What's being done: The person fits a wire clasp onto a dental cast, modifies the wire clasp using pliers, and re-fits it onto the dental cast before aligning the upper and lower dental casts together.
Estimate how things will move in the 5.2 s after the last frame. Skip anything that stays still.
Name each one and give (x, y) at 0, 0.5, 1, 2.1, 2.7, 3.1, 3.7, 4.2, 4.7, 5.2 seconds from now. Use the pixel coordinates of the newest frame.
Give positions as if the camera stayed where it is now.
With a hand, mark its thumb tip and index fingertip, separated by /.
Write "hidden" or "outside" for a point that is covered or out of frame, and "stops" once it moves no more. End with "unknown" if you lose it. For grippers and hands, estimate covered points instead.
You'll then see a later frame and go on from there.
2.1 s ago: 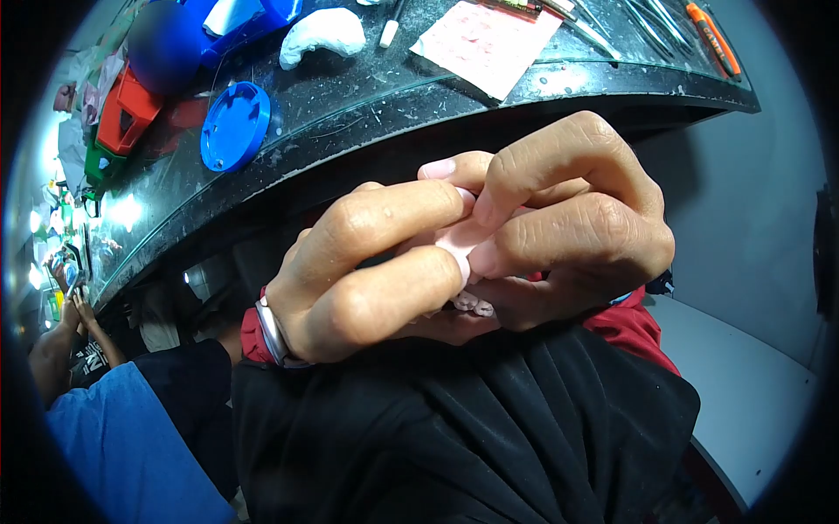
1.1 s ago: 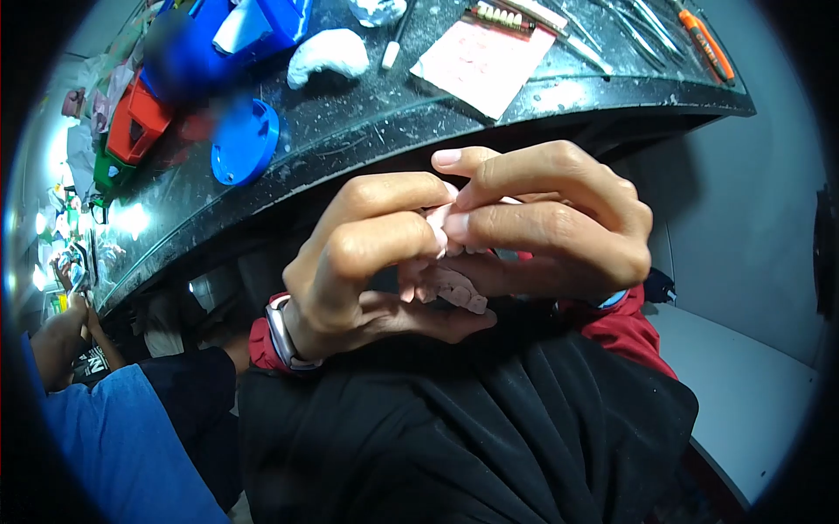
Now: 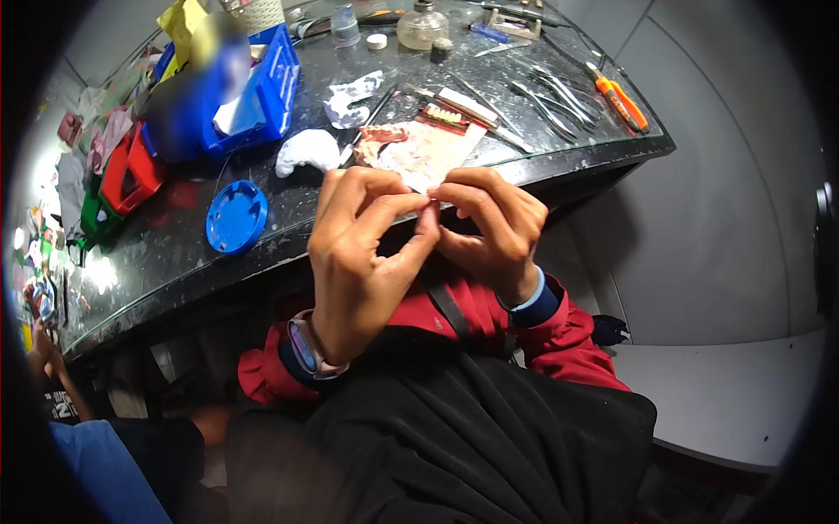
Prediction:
small wire clasp: (431, 198) (382, 240) (375, 315) (373, 359) (371, 337) (391, 352) (407, 357) stops
steel pliers: (566, 94) (566, 94) hidden hidden (647, 85) (469, 317) (447, 328) (446, 330) (448, 326) (444, 322)
left hand: (422, 214)/(418, 198) (376, 245)/(370, 238) (371, 318)/(355, 306) (374, 370)/(359, 340) (370, 344)/(352, 326) (391, 348)/(364, 339) (391, 339)/(372, 341) (397, 341)/(379, 339) (403, 326)/(381, 343) (409, 338)/(380, 340)
right hand: (430, 207)/(443, 191) (547, 107)/(562, 107) (554, 100)/(565, 103) (570, 87)/(580, 87) (672, 84)/(646, 64) (468, 329)/(480, 308) (461, 340)/(474, 317) (459, 345)/(477, 316) (457, 337)/(481, 314) (447, 332)/(470, 313)

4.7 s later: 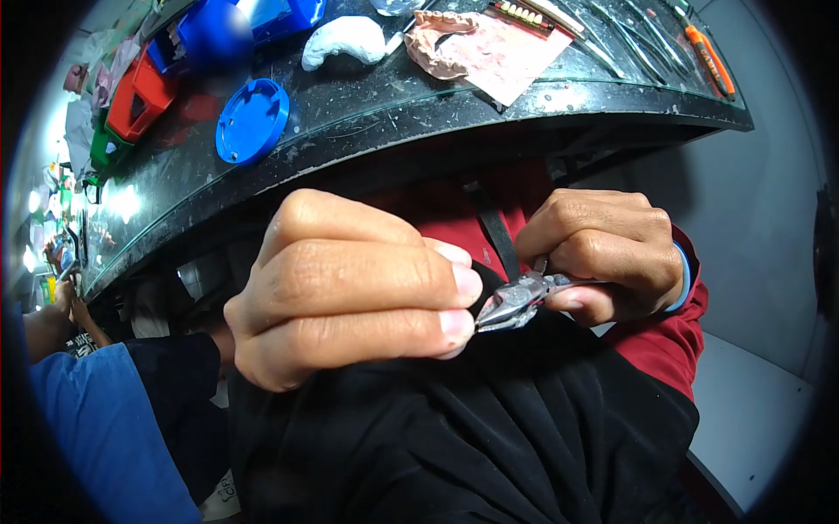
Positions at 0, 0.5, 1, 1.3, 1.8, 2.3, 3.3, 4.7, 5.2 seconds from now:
pink dental cast: (431, 42) (431, 42) (431, 42) (431, 42) (431, 42) (431, 42) (431, 42) (481, 50) (498, 184)
small wire clasp: (476, 326) (467, 326) (473, 319) (469, 314) (472, 307) (467, 259) (500, 193) hidden hidden
steel pliers: (531, 292) (528, 285) (528, 284) (524, 278) (524, 274) (625, 103) (661, 35) stops
left hand: (466, 285)/(432, 319) (475, 309)/(430, 315) (474, 299)/(438, 313) (466, 279)/(445, 309) (463, 272)/(448, 306) (495, 247)/(465, 270) (489, 216)/(486, 188) (512, 150)/outside (524, 242)/(462, 118)
right hand: (538, 307)/(565, 272) (521, 292)/(553, 269) (519, 295)/(557, 270) (510, 291)/(545, 261) (507, 286)/(546, 257) (627, 141)/(624, 138) (528, 243)/(512, 197) (555, 119)/(709, 47) (489, 184)/(766, 57)

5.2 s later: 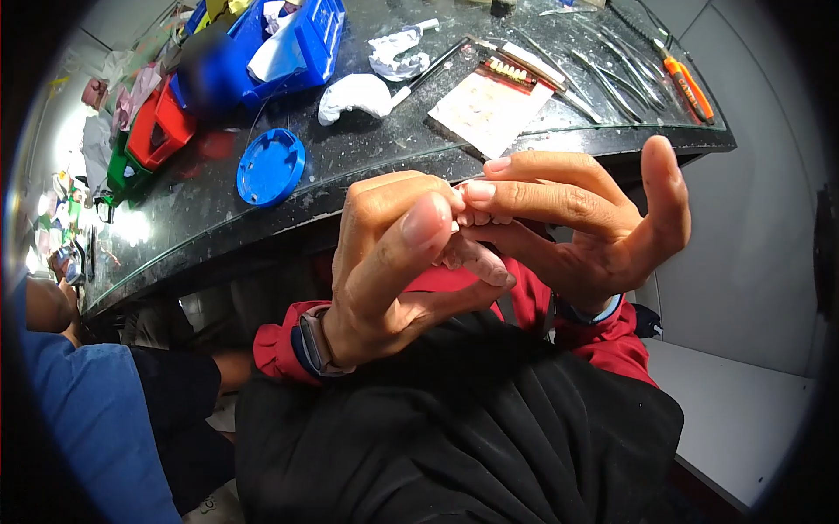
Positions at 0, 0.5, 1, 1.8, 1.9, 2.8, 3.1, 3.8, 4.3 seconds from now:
pink dental cast: (469, 236) (462, 242) (462, 248) (462, 244) (461, 243) (480, 245) stops
small wire clasp: hidden hidden (478, 220) (474, 227) (474, 227) (496, 237) stops
left hand: (505, 278)/(445, 196) (522, 282)/(437, 239) (517, 283)/(476, 259) (495, 304)/(456, 208) (498, 308)/(457, 202) (497, 294)/(485, 226) (497, 292)/(482, 227) (497, 299)/(479, 230) (498, 298)/(489, 235)
right hand: (474, 232)/(669, 113) (483, 243)/(599, 142) (491, 254)/(523, 185) (478, 238)/(493, 183) (481, 239)/(495, 188) (493, 238)/(578, 163) (510, 228)/(685, 150) (488, 265)/(736, 147) (498, 272)/(740, 146)

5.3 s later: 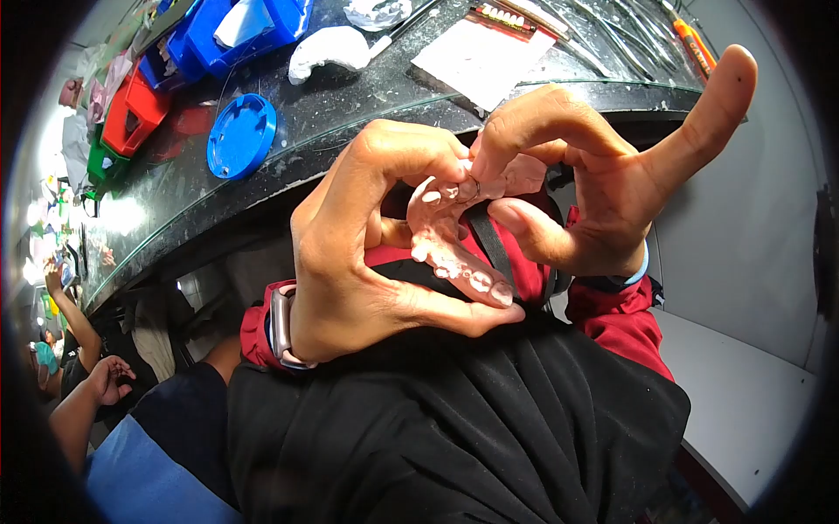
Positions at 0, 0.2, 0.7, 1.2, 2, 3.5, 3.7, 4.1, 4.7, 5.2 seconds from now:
pink dental cast: (448, 216) (449, 211) (469, 215) (466, 216) (476, 218) (472, 245) (470, 243) (473, 241) (470, 236) (469, 244)
small wire clasp: (468, 187) (471, 189) (481, 204) (478, 210) (490, 211) (498, 249) (494, 246) (495, 241) (489, 231) (479, 239)
left hand: (495, 315)/(458, 165) (486, 301)/(457, 165) (490, 278)/(457, 196) (487, 285)/(454, 195) (502, 288)/(470, 202) (480, 327)/(435, 224) (477, 330)/(436, 225) (484, 326)/(457, 213) (486, 312)/(470, 213) (501, 302)/(483, 223)
right hand: (489, 202)/(752, 106) (493, 220)/(755, 109) unknown

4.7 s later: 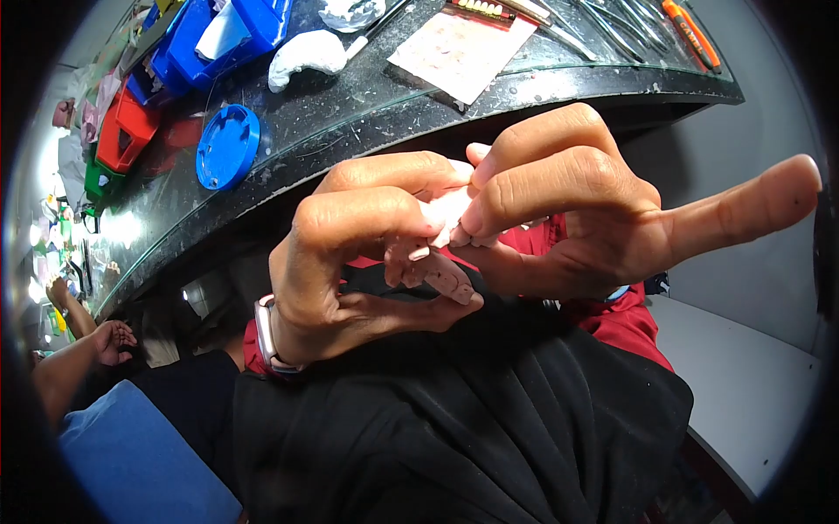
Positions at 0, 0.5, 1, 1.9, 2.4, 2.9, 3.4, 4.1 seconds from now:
pink dental cast: (440, 238) (441, 246) (440, 239) (431, 216) (428, 227) (442, 246) (466, 267) (463, 252)
small wire clasp: (460, 232) (451, 240) (452, 229) (445, 187) (443, 192) (460, 245) (478, 279) (471, 259)
left hand: (471, 313)/(430, 216) (483, 303)/(447, 225) (481, 291)/(442, 214) (482, 300)/(435, 167) (476, 361)/(439, 180) (485, 335)/(441, 214) (486, 314)/(475, 266) (489, 319)/(464, 254)
right hand: (449, 221)/(467, 201) (448, 219)/(467, 207) (451, 245)/(461, 199) (448, 206)/(738, 62) (458, 208)/(707, 89) (486, 278)/(771, 112) (479, 300)/(742, 168) (450, 256)/(469, 245)

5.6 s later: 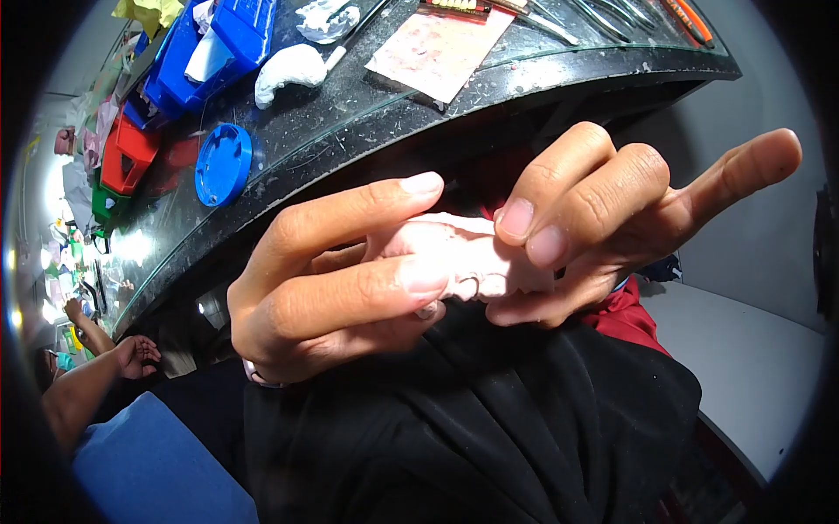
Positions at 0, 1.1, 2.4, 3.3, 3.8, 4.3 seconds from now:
pink dental cast: (456, 255) (443, 243) (384, 253) (375, 249) (382, 219) (411, 153)
small wire clasp: (468, 283) (457, 267) (433, 219) (398, 247) (395, 197) (440, 127)
left hand: (444, 319)/(413, 260) (420, 306)/(408, 210) (409, 415)/(363, 173) (409, 322)/(396, 195) (412, 327)/(383, 169) (283, 76)/(237, 51)
right hand: (510, 310)/(726, 133) (455, 306)/(731, 155) (451, 301)/(788, 135) (441, 302)/(674, 76) (501, 170)/(344, 197) (540, 130)/(370, 138)

